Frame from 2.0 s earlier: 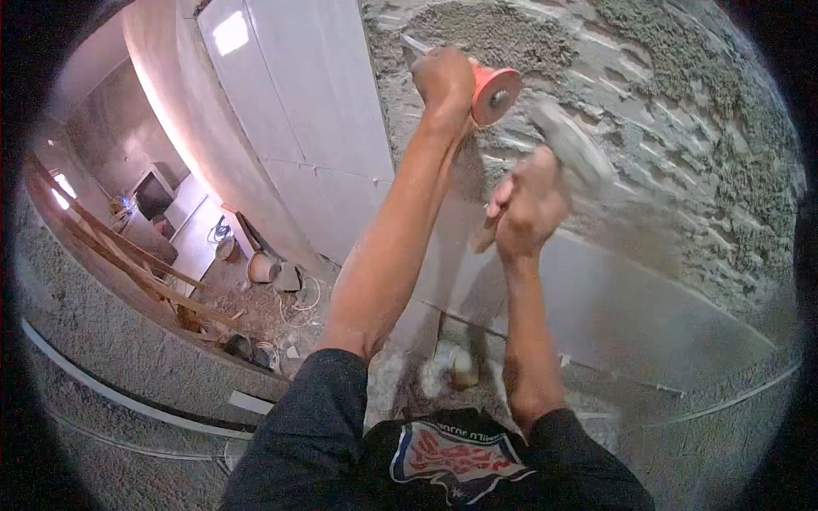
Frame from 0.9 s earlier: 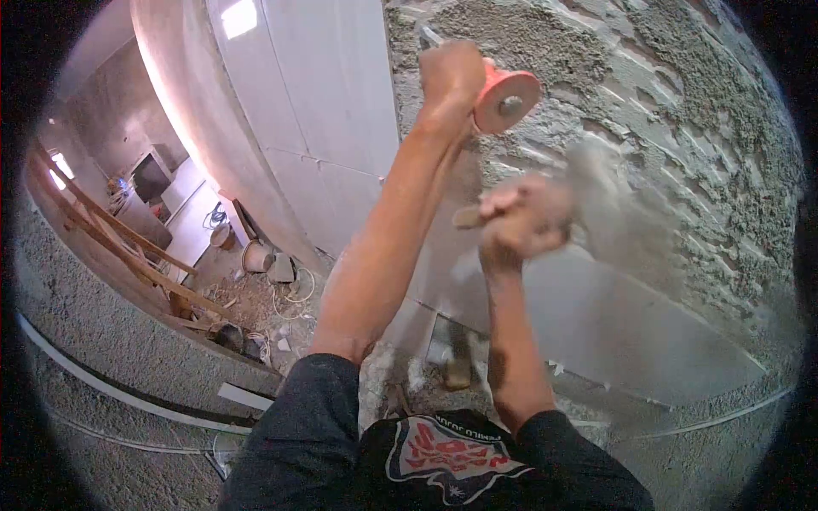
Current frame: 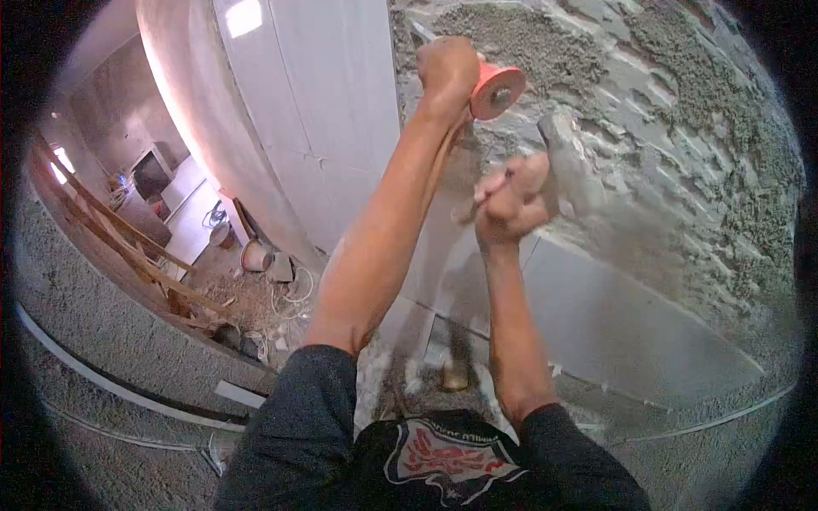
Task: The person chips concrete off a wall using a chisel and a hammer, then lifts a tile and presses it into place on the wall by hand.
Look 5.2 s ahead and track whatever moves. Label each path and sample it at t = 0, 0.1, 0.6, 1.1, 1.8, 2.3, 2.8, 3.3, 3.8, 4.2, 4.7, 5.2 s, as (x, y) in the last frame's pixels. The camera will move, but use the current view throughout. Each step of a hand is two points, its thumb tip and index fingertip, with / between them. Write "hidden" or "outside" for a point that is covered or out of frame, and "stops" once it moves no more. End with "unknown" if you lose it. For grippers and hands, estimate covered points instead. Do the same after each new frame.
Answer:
chisel with orange grip and guard: (479, 74) (481, 74) (482, 63) (492, 116) (497, 92) (499, 90) (492, 105) (483, 95) (481, 116) (466, 81) (473, 100) (431, 298)
club hammer with wooden handle: (550, 170) (528, 134) (556, 131) (571, 207) (577, 189) (566, 172) (554, 202) (519, 160) (558, 206) (588, 167) (538, 170) (535, 324)
left hand: (470, 54)/(461, 59) (470, 59)/(461, 60) (470, 48)/(462, 50) (465, 77)/(489, 94) (480, 63)/(485, 74) (481, 70)/(473, 77) (471, 73)/(469, 85) (469, 80)/(460, 84) (465, 83)/(486, 96) (470, 38)/(496, 64) (450, 76)/(466, 85) (420, 280)/(436, 289)
right hand: (500, 142)/(499, 150) (512, 135)/(498, 155) (553, 125)/(518, 146) (574, 205)/(537, 219) (539, 166)/(521, 181) (533, 147)/(519, 168) (547, 189)/(509, 200) (513, 156)/(487, 185) (560, 204)/(520, 223) (532, 160)/(531, 151) (521, 162)/(508, 191) (529, 322)/(514, 343)

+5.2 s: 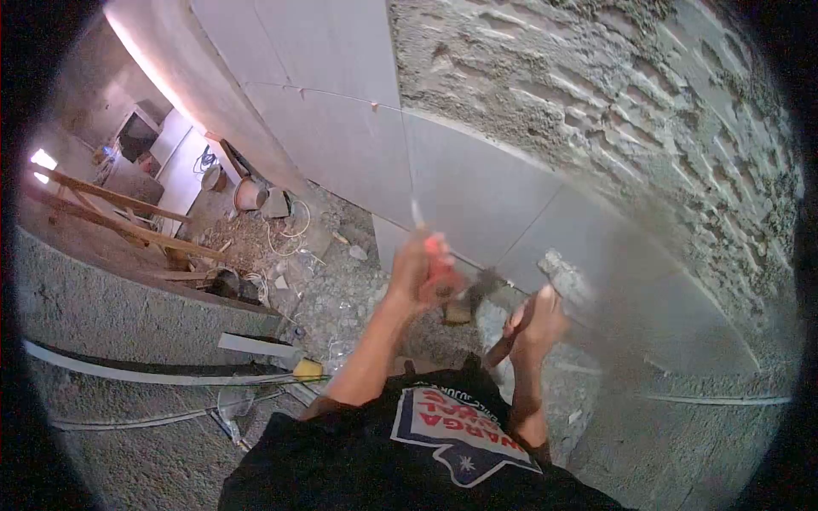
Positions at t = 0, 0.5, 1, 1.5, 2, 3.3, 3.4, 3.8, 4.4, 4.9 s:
chisel with orange grip and guard: (433, 249) (428, 287) (442, 161) (451, 151) (460, 146) (455, 155) (459, 151) (460, 143) (445, 146) (487, 169)
club hammer with wooden handle: (553, 291) (547, 292) (504, 280) (490, 234) (510, 213) (509, 258) (497, 225) (496, 215) (526, 270) (524, 277)
left hand: (421, 228)/(439, 238) (421, 267)/(439, 277) (427, 137)/(452, 146) (432, 131)/(456, 138) (440, 125)/(465, 129) (436, 127)/(459, 136) (442, 131)/(465, 137) (444, 126)/(467, 133) (429, 120)/(450, 131) (471, 136)/(497, 156)
right hand: (548, 289)/(529, 310) (540, 290)/(523, 311) (476, 272)/(487, 255) (461, 248)/(472, 236) (488, 225)/(491, 209) (483, 230)/(479, 225) (472, 227)/(472, 220) (471, 220)/(476, 215) (494, 263)/(497, 257) (503, 273)/(503, 271)

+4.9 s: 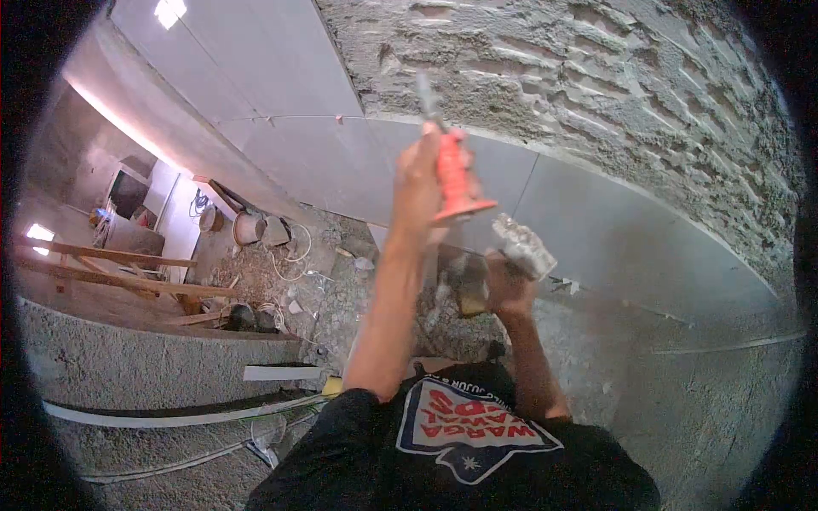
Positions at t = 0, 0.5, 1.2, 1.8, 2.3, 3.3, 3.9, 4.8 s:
chisel with orange grip and guard: (449, 156) (534, 138) (552, 105) (544, 97) (539, 90) (620, 107) (660, 99) (591, 19)
club hammer with wooden handle: (519, 255) (636, 271) (618, 189) (654, 210) (641, 194) (707, 230) (716, 251) (691, 203)
left hand: (424, 127)/(457, 141) (512, 101)/(538, 115) (531, 80)/(549, 86) (527, 74)/(545, 77) (501, 61)/(535, 68) (611, 56)/(620, 77) (654, 32)/(665, 77) outside
right hand: (497, 256)/(497, 254) (634, 283)/(597, 273) (616, 197)/(591, 218) (630, 194)/(605, 206) (615, 170)/(594, 188) (705, 234)/(674, 238) (717, 247)/(682, 251) (697, 196)/(665, 193)

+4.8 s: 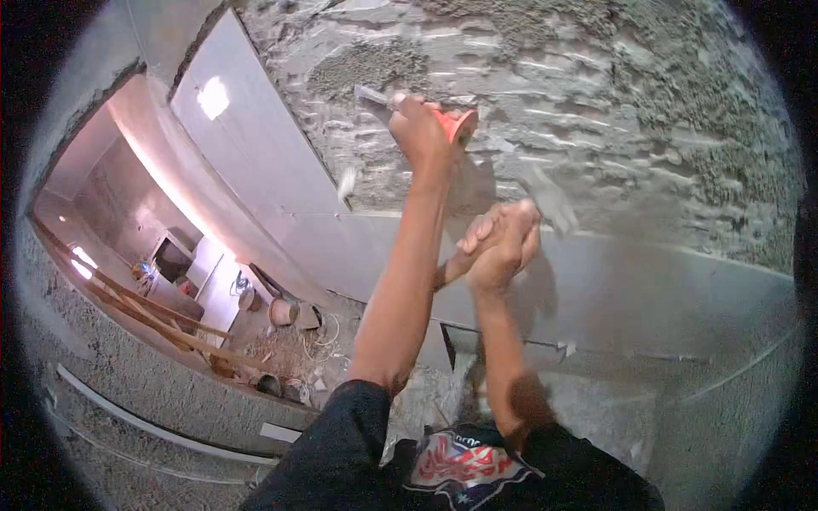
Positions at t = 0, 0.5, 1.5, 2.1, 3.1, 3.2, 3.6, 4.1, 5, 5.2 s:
chisel with orange grip and guard: (432, 116) (443, 152) (439, 129) (490, 144) (526, 88) (527, 92) (524, 84) (463, 77) (468, 115) (472, 102)
club hammer with wooden handle: (530, 211) (508, 244) (487, 197) (582, 257) (602, 144) (638, 159) (606, 139) (573, 144) (616, 217) (531, 170)
left hand: (402, 93)/(428, 98) (423, 120)/(444, 132) (421, 103)/(438, 115) (468, 101)/(494, 123) (486, 64)/(522, 77) (484, 60)/(520, 68) (476, 59)/(519, 70) (429, 60)/(460, 63) (438, 79)/(466, 93) (430, 68)/(460, 82)
right hand: (528, 202)/(504, 213) (503, 237)/(485, 244) (478, 189)/(461, 212) (582, 250)/(557, 254) (597, 143)/(580, 173) (643, 155)/(609, 183) (598, 133)/(584, 164) (575, 139)/(562, 178) (626, 207)/(581, 209) (525, 169)/(509, 189)

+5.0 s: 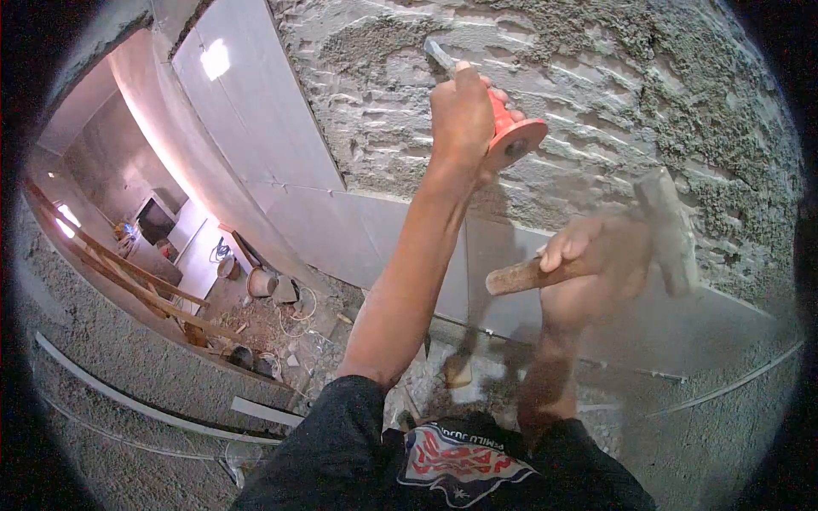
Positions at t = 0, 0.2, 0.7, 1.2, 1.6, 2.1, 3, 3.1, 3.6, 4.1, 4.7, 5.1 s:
chisel with orange grip and guard: (493, 110) (499, 97) (464, 115) (482, 94) (489, 89) (485, 94) (476, 84) (480, 83) (468, 84) (449, 113) (489, 132) (496, 124)
club hammer with wooden handle: (635, 243) (552, 178) (539, 215) (531, 179) (544, 178) (537, 166) (527, 151) (560, 162) (546, 161) (531, 197) (561, 237) (544, 225)
left hand: (469, 67)/(494, 86) (461, 54)/(489, 75) (442, 73)/(470, 91) (458, 63)/(483, 79) (453, 56)/(488, 83) (460, 53)/(494, 77) (476, 51)/(477, 78) (477, 39)/(484, 63) (452, 55)/(472, 71) (431, 69)/(455, 95) (480, 78)/(489, 116) (481, 73)/(491, 104)
right hand: (647, 236)/(601, 228) (548, 177)/(525, 193) (528, 208)/(499, 233) (532, 226)/(507, 227) (516, 172)/(503, 193) (532, 166)/(510, 203) (522, 150)/(503, 185) (554, 151)/(524, 184) (532, 152)/(505, 176) (515, 194)/(492, 218) (552, 229)/(520, 241) (530, 202)/(498, 217)

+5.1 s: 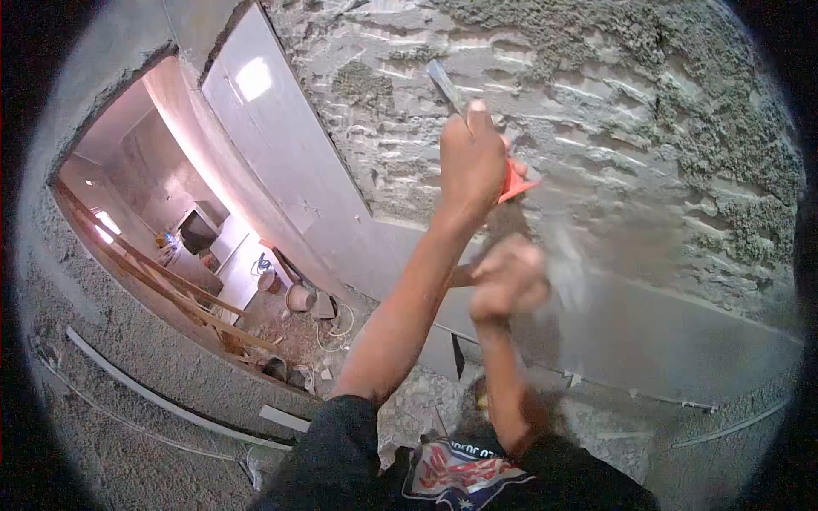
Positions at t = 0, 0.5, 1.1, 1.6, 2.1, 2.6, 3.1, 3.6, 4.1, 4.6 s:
chisel with orange grip and guard: (497, 156) (483, 135) (509, 71) (491, 82) (441, 120) (456, 114) (429, 102) (541, 128) (610, 86) (600, 90)
club hammer with wooden handle: (546, 264) (536, 253) (640, 211) (598, 177) (540, 201) (661, 293) (562, 230) (656, 321) (703, 387) (713, 348)
left hand: (477, 102)/(492, 134) (458, 85)/(486, 110) (476, 36)/(498, 46) (462, 60)/(482, 61) (411, 74)/(444, 91) (423, 68)/(454, 83) (405, 64)/(433, 78) (523, 56)/(556, 99) (561, 26)/(611, 72) (537, 21)/(602, 74)
right hand: (528, 241)/(499, 255) (515, 237)/(490, 264) (621, 189)/(572, 202) (541, 147)/(532, 134) (514, 183)/(505, 220) (674, 268)/(618, 271) (534, 203)/(531, 202) (634, 296)/(614, 292) (730, 377)/(672, 327) (707, 314)/(712, 267)

